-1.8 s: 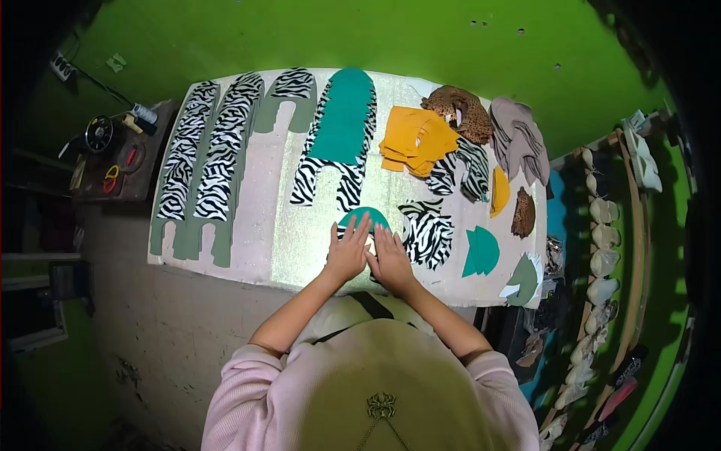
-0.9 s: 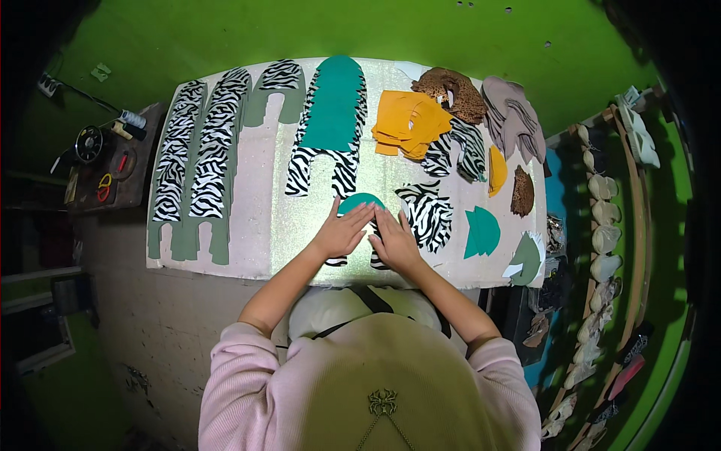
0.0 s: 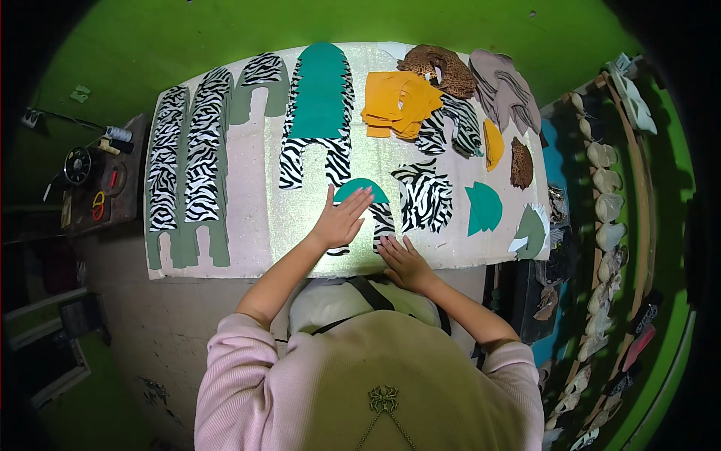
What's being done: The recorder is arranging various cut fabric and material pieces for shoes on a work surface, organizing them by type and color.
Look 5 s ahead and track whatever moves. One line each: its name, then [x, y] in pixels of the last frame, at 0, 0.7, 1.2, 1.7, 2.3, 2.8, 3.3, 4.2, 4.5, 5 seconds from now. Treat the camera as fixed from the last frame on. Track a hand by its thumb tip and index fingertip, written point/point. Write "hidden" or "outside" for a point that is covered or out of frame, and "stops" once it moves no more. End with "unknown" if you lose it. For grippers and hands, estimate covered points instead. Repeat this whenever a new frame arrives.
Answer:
zebra shoe upper with teal toe cap: [364, 203] [364, 203] [364, 203] [364, 203] [364, 203] [361, 204] [361, 205] [360, 208] [349, 202] [316, 164]
right hand: [385, 272]/[380, 247] [353, 221]/[361, 190] [354, 220]/[357, 191] [356, 219]/[358, 190] [383, 207]/[391, 185] [377, 216]/[398, 188] [376, 221]/[392, 193] [375, 226]/[385, 202] [367, 222]/[377, 198] [335, 179]/[342, 155]

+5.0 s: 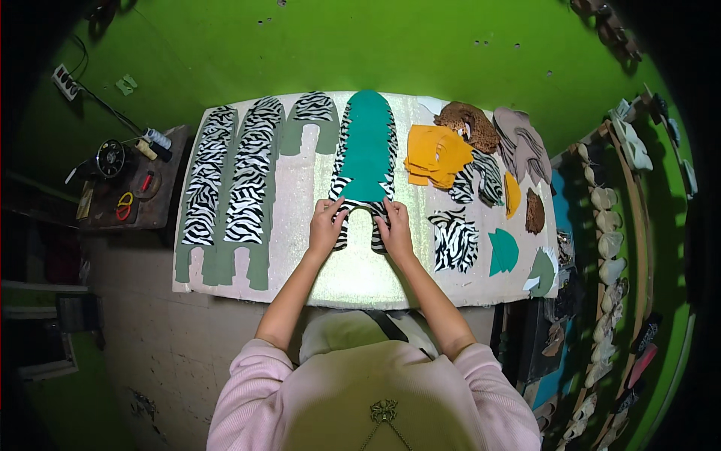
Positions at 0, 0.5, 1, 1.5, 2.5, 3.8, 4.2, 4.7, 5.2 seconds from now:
left hand: [347, 212]/[342, 197] [346, 198]/[342, 185] [346, 199]/[341, 187] [345, 204]/[338, 183] [331, 215]/[344, 188] [448, 211]/[451, 203] [453, 185]/[454, 173] stops
right hand: [376, 219]/[385, 198] [375, 204]/[383, 186] [379, 202]/[383, 189] [379, 208]/[383, 192] [380, 231]/[375, 193] [477, 228]/[479, 218] [492, 208]/[496, 198] [484, 193]/[486, 183] [482, 195]/[484, 182]

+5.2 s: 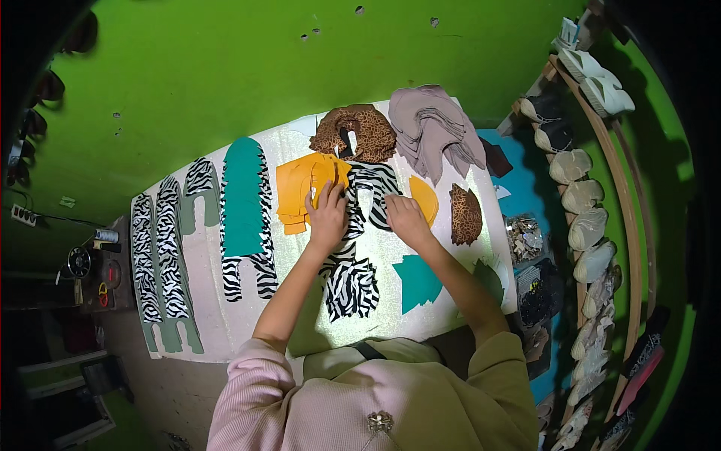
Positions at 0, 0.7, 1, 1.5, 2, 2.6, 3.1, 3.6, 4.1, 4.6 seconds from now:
U-shaped zebra fabric piece: [367, 179] [371, 177] [380, 184] [329, 238] [288, 293] [288, 302] [292, 302] [292, 305] stops
left hand: [343, 211]/[344, 200] [345, 204]/[348, 195] [357, 215]/[369, 201] [310, 283]/[320, 274] [281, 329]/[286, 322] [287, 338]/[290, 333] [291, 340]/[292, 333] [295, 344]/[293, 335] [296, 346]/[294, 336] [311, 340]/[310, 332]
right hand: [389, 211]/[388, 196] [399, 206]/[390, 192] [416, 214]/[407, 199] [371, 271]/[357, 261] [330, 323]/[314, 317] [328, 336]/[312, 327] [332, 337]/[317, 326] [332, 341]/[316, 330] stops

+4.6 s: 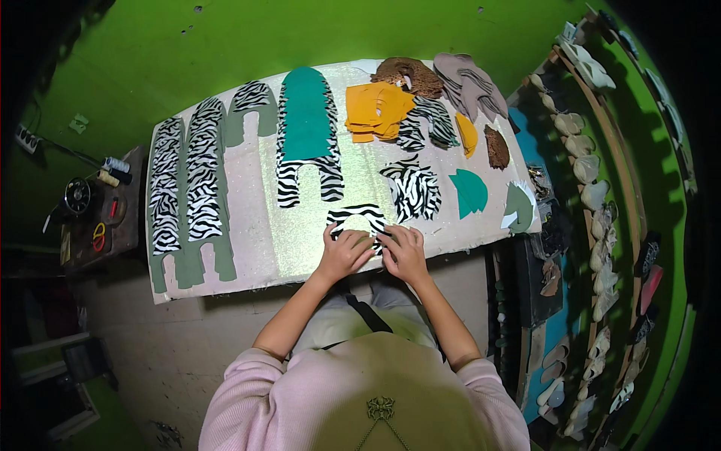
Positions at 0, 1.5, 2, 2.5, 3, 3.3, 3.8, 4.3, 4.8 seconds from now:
teal half-moon piece: [471, 192] [471, 192] [471, 192] [469, 191] [467, 189] [467, 189] [470, 191] [473, 195] [478, 205]
left hand: [371, 251]/[371, 241] [444, 188]/[447, 172] [442, 183]/[447, 173] [450, 191]/[456, 184] [449, 199]/[454, 192] [449, 199]/[450, 184] [455, 204]/[454, 177] [454, 212]/[459, 181] [455, 216]/[458, 181]
right hand: [387, 250]/[381, 235] [461, 204]/[468, 188] [459, 205]/[466, 187] [460, 202]/[468, 180] [460, 200]/[464, 186] [459, 196]/[459, 186] [462, 202]/[461, 193] [470, 210]/[469, 203] [475, 218]/[474, 212]

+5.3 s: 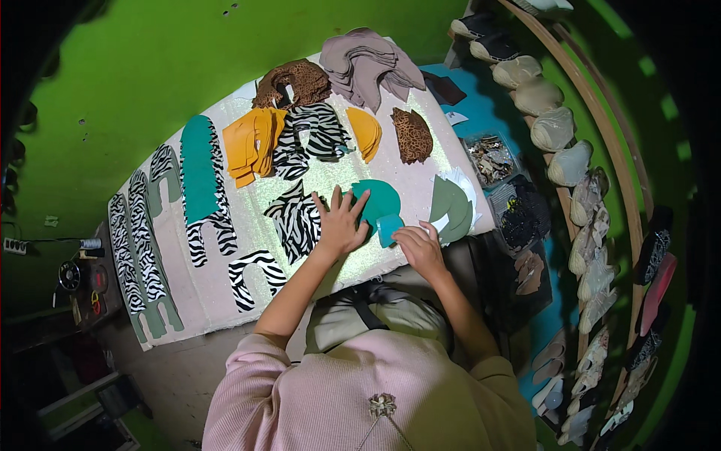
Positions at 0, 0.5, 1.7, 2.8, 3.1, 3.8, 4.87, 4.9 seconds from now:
teal half-moon piece: [390, 230] [392, 235] [326, 244] [256, 246] [259, 247] stops
right hand: [401, 244]/[395, 237] [403, 251]/[397, 244] [329, 247]/[324, 228] [264, 238]/[260, 230] [261, 241]/[265, 233] [253, 246]/[256, 242] stops

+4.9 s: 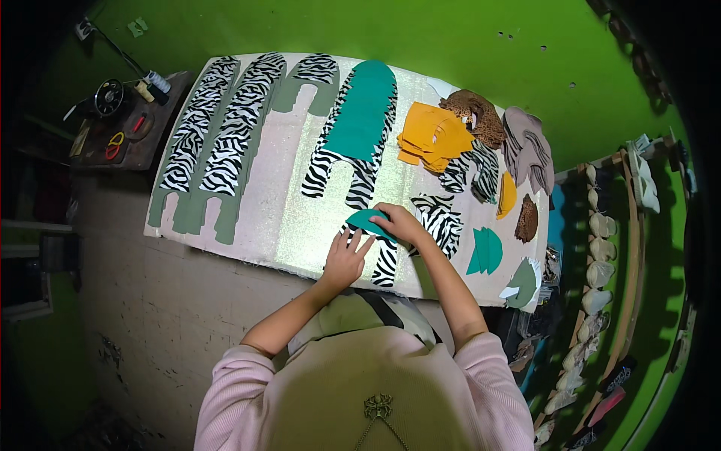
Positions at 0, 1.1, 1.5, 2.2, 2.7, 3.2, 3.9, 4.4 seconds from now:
right hand: [371, 219]/[373, 215] [371, 222]/[373, 211] [371, 240]/[375, 218] [361, 258]/[377, 229] [363, 261]/[384, 235] [360, 262]/[383, 232] [370, 261]/[386, 234] [379, 304]/[376, 276]

